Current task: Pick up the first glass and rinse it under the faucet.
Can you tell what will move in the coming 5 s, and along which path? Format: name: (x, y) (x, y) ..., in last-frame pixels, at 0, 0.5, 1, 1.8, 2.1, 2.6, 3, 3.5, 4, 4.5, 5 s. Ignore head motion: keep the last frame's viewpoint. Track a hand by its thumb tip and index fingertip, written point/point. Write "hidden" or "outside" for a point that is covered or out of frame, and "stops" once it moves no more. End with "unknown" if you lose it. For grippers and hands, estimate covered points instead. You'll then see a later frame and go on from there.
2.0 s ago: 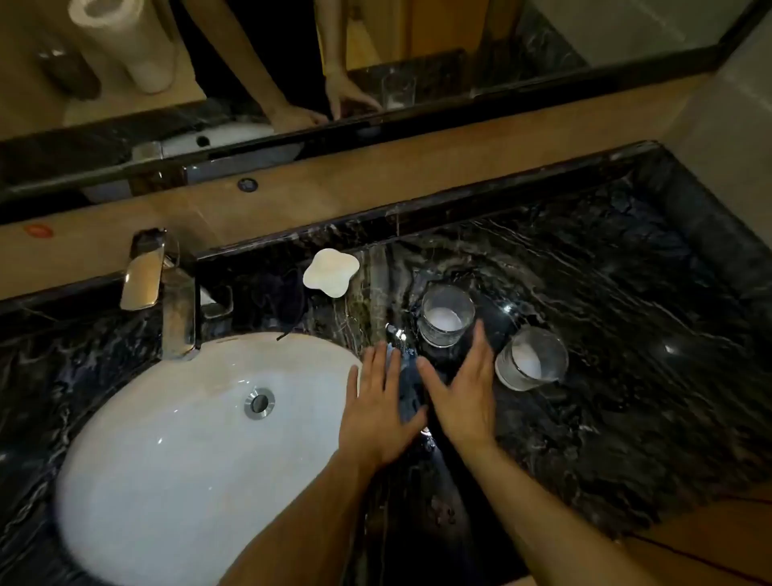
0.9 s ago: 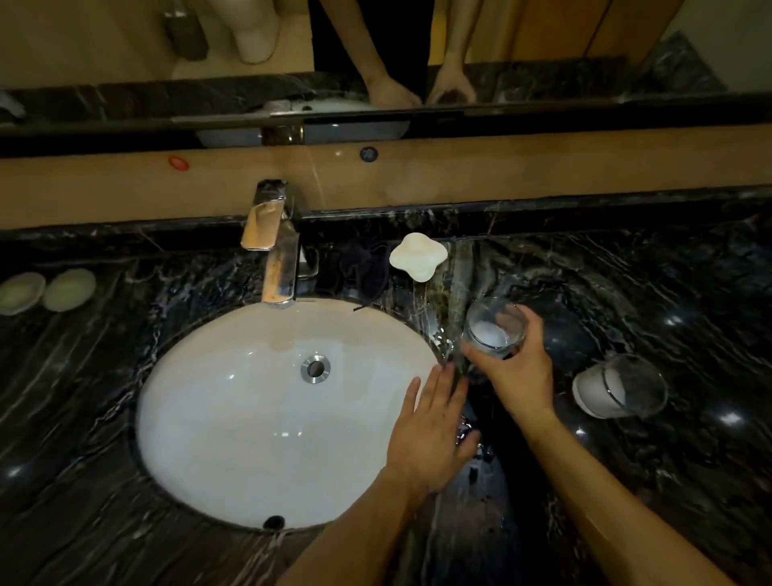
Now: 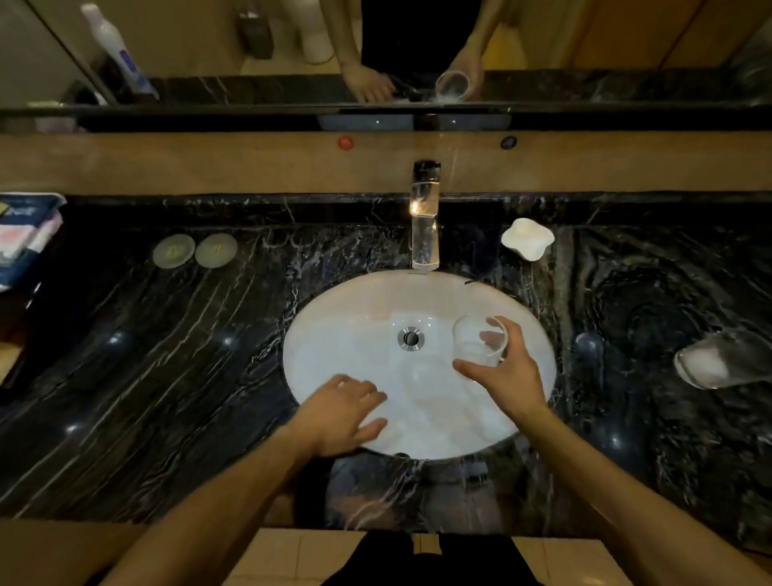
clear drinking glass: (479, 343) (444, 309) (430, 281) (426, 282) (428, 283) (430, 290) (420, 300) (424, 305) (439, 305) (422, 302) (416, 304)
chrome faucet lever: (425, 193) (425, 193) (427, 188) (429, 176) stops
left hand: (384, 418)/(383, 393) (415, 237)/(421, 197) (425, 218)/(431, 195) (434, 188)/(435, 173) (391, 209)/(388, 184) (270, 335)/(255, 315) stops
right hand: (452, 362)/(488, 320) (418, 327)/(452, 293) (412, 302)/(438, 263) (410, 306)/(432, 261) (409, 308)/(435, 264) (410, 313)/(437, 274) (400, 315)/(430, 283) (409, 319)/(437, 283) (435, 320)/(441, 280) (408, 323)/(432, 279) (407, 325)/(430, 283)

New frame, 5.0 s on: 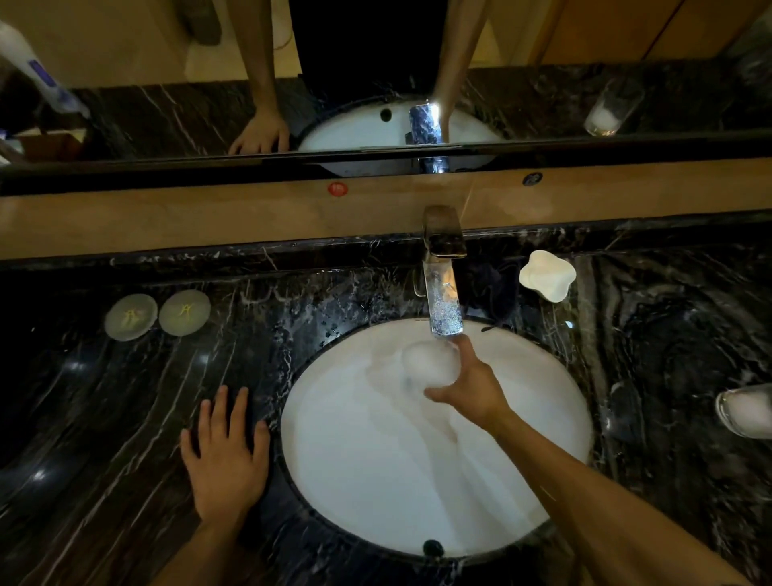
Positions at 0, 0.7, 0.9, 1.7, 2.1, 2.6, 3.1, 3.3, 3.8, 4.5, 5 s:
clear drinking glass: (432, 366) (438, 362) (446, 359) (435, 364) (415, 403) (429, 378) (435, 369) (439, 362) (440, 362) (454, 391) (489, 411)
right hand: (423, 391)/(444, 335) (422, 383)/(450, 330) (422, 376)/(455, 333) (413, 372)/(440, 328) (414, 380)/(410, 397) (406, 389)/(435, 354) (419, 394)/(437, 332) (422, 384)/(444, 329) (424, 379)/(451, 328) (429, 392)/(453, 370) (456, 416)/(487, 387)

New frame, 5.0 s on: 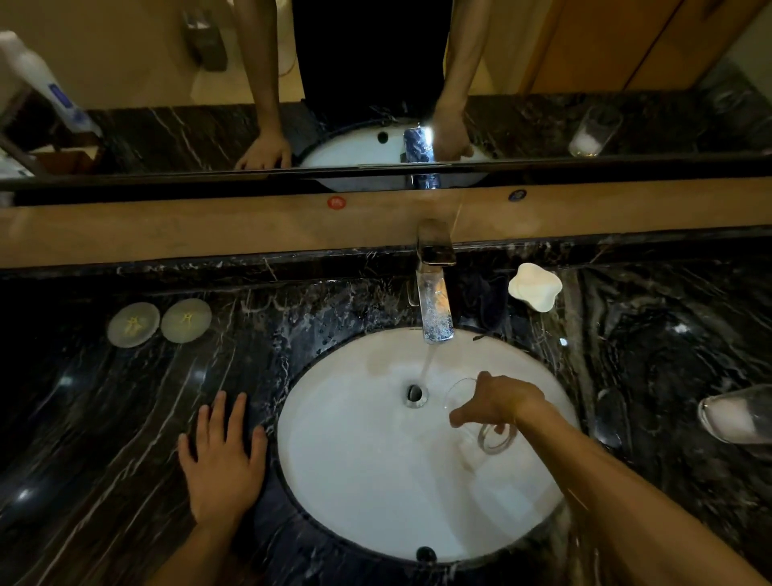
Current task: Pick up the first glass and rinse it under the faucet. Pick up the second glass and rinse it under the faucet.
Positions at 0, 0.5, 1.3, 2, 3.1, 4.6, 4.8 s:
clear drinking glass: (480, 417) (465, 369) (546, 404) (688, 420) (654, 375) stops
clear drinking glass: (738, 416) (738, 416) (738, 416) (738, 416) (728, 409) (475, 400) (457, 382)
left hand: (258, 427)/(239, 400) (364, 340)/(366, 318) (468, 382)/(467, 334) (621, 556)/(634, 497) (618, 550)/(630, 493) (308, 470)/(297, 430) (307, 466)/(297, 431)
right hand: (448, 421)/(478, 394) (439, 401)/(474, 354) (514, 427)/(566, 382) (653, 442)/(706, 401) (715, 432)/outside (452, 433)/(477, 382) (435, 410)/(460, 362)

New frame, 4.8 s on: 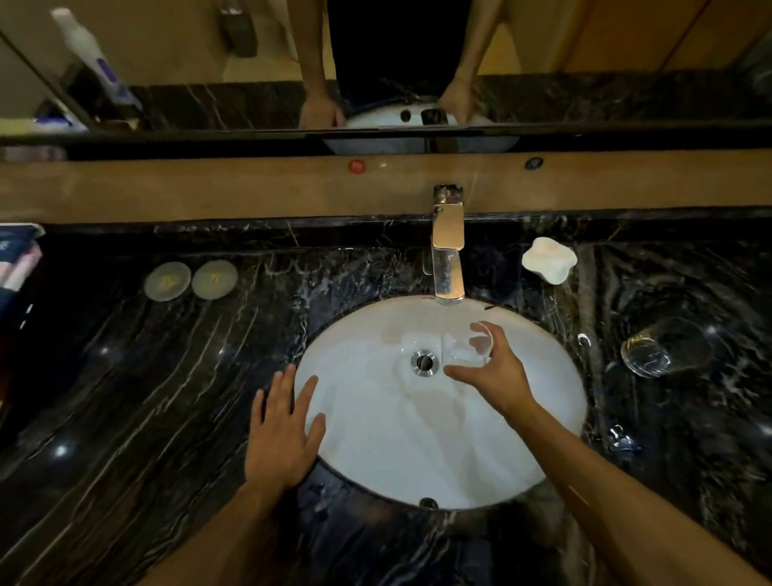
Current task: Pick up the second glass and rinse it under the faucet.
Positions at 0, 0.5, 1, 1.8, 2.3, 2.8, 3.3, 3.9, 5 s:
clear drinking glass: (467, 348) (453, 317) (452, 308) (451, 319) (452, 327) (442, 331) (480, 339) (452, 330) (448, 333)
left hand: (321, 413)/(313, 384) (369, 310)/(361, 294) (445, 252)/(450, 220) (422, 247)/(420, 210) (297, 379)/(275, 348) stops
right hand: (443, 368)/(469, 326) (429, 336)/(452, 296) (430, 328)/(456, 287) (430, 343)/(453, 297) (430, 350)/(456, 307) (426, 354)/(453, 310) (466, 371)/(469, 329) (441, 356)/(457, 308) (431, 354)/(454, 305)

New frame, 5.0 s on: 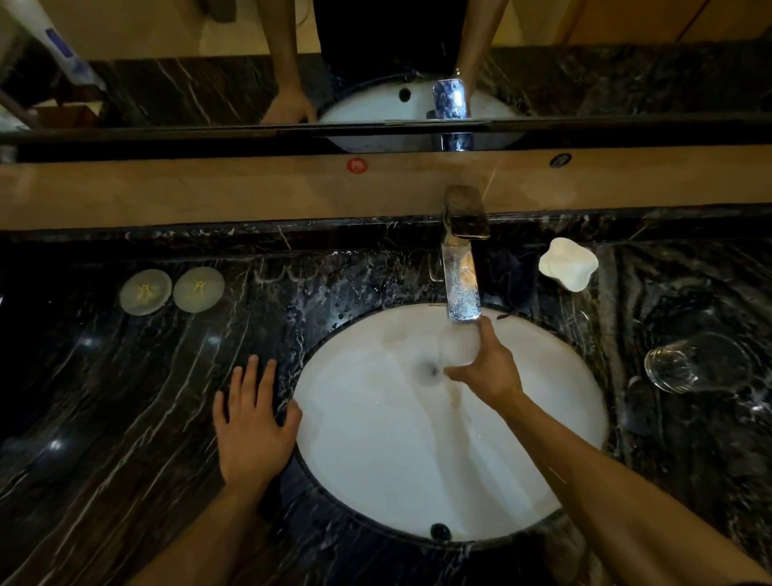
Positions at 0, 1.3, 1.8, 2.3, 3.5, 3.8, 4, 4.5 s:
clear drinking glass: (458, 347) (444, 350) (443, 344) (408, 361) (448, 350) (453, 349) (448, 353) (469, 401)
right hand: (440, 370)/(465, 315) (434, 376)/(458, 320) (425, 355)/(457, 312) (415, 353)/(398, 360) (429, 369)/(457, 313) (437, 371)/(462, 313) (432, 377)/(456, 319) (451, 413)/(462, 373)

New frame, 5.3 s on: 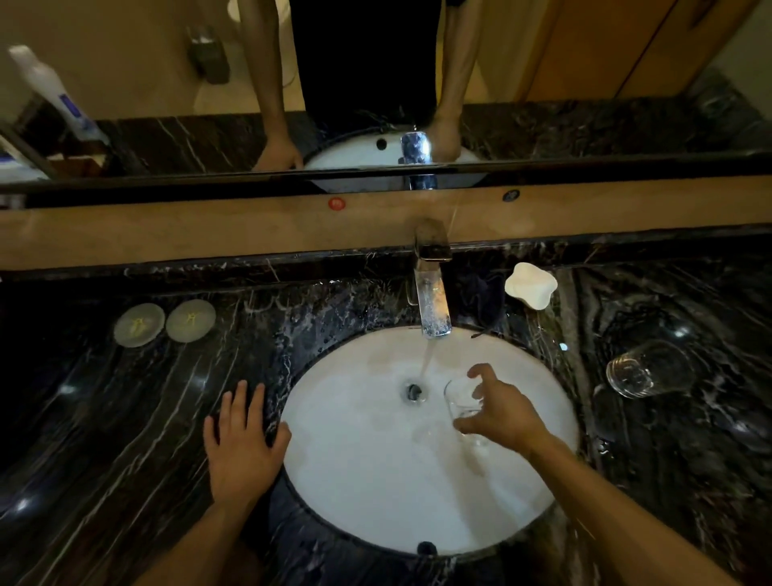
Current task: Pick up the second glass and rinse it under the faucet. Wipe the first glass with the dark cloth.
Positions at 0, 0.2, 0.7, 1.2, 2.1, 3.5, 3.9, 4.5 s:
clear drinking glass: (648, 370) (648, 370) (648, 370) (648, 370) (648, 370) (643, 360) (647, 365) (695, 410)
clear drinking glass: (468, 405) (477, 401) (486, 409) (512, 422) (736, 457) (754, 441) stops
chrome faucet lever: (432, 239) (432, 239) (432, 245) (433, 256) stops
dark cloth: (479, 294) (479, 294) (479, 294) (479, 294) (479, 294) (479, 294) (475, 296) (699, 417)
left hand: (284, 422)/(260, 392) (329, 377)/(314, 345) (419, 301)/(430, 252) (428, 333)/(424, 271) (639, 528)/(621, 469) (492, 316)/(476, 273) (483, 315)/(471, 291) (684, 439)/(694, 390)
right hand: (451, 426)/(468, 376) (454, 422)/(481, 373) (463, 432)/(492, 378) (488, 449)/(524, 392) (707, 478)/(758, 433) (614, 380)/(653, 343) (620, 391)/(650, 344) (691, 451)/(684, 373)

